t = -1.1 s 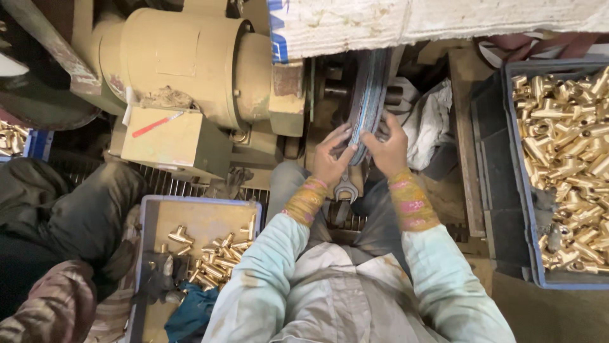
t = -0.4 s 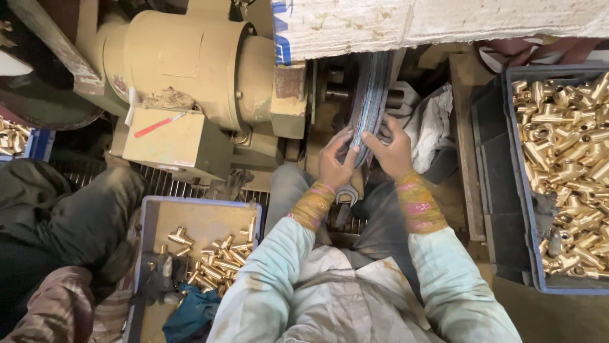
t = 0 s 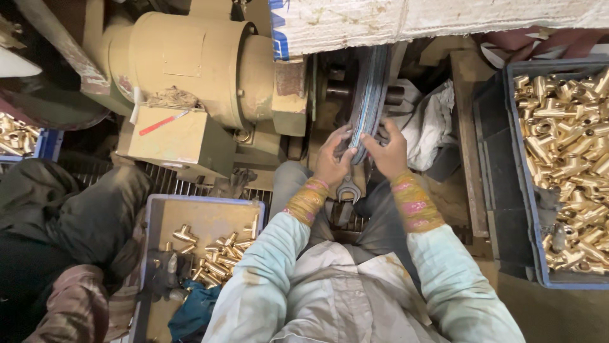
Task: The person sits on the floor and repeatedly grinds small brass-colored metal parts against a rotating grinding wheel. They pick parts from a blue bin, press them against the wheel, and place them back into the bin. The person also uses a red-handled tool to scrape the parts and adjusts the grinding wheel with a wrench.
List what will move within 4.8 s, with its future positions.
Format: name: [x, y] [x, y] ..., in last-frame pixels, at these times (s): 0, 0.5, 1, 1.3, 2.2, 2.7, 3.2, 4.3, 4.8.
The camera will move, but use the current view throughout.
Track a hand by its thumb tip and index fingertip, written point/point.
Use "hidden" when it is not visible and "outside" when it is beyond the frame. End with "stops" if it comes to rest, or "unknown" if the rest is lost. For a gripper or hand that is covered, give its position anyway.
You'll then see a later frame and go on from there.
left hand: [354, 150]/[351, 134] [352, 157]/[349, 141] [356, 149]/[350, 135] [354, 157]/[348, 144] [356, 154]/[348, 136] [355, 156]/[349, 139] [355, 152]/[350, 137] [354, 147]/[351, 130] [363, 130]/[356, 103]
right hand: [364, 135]/[371, 120] [361, 139]/[370, 125] [362, 140]/[371, 125] [359, 141]/[371, 126] [362, 140]/[373, 120] [366, 134]/[375, 115] [360, 142]/[372, 123] [381, 164]/[380, 152] [388, 192]/[392, 185]

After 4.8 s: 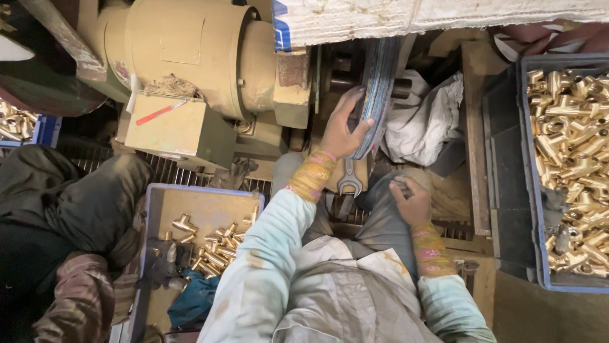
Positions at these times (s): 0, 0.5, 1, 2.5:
blue-gray grinding wheel: [379, 92] [373, 89] [371, 76] [363, 80]
left hand: [368, 122]/[362, 94] [366, 113]/[359, 83] [363, 110]/[355, 87] [380, 39]/[379, 21]
right hand: [393, 186]/[397, 180] [394, 180]/[397, 175] [395, 168]/[399, 166] [396, 128]/[398, 119]

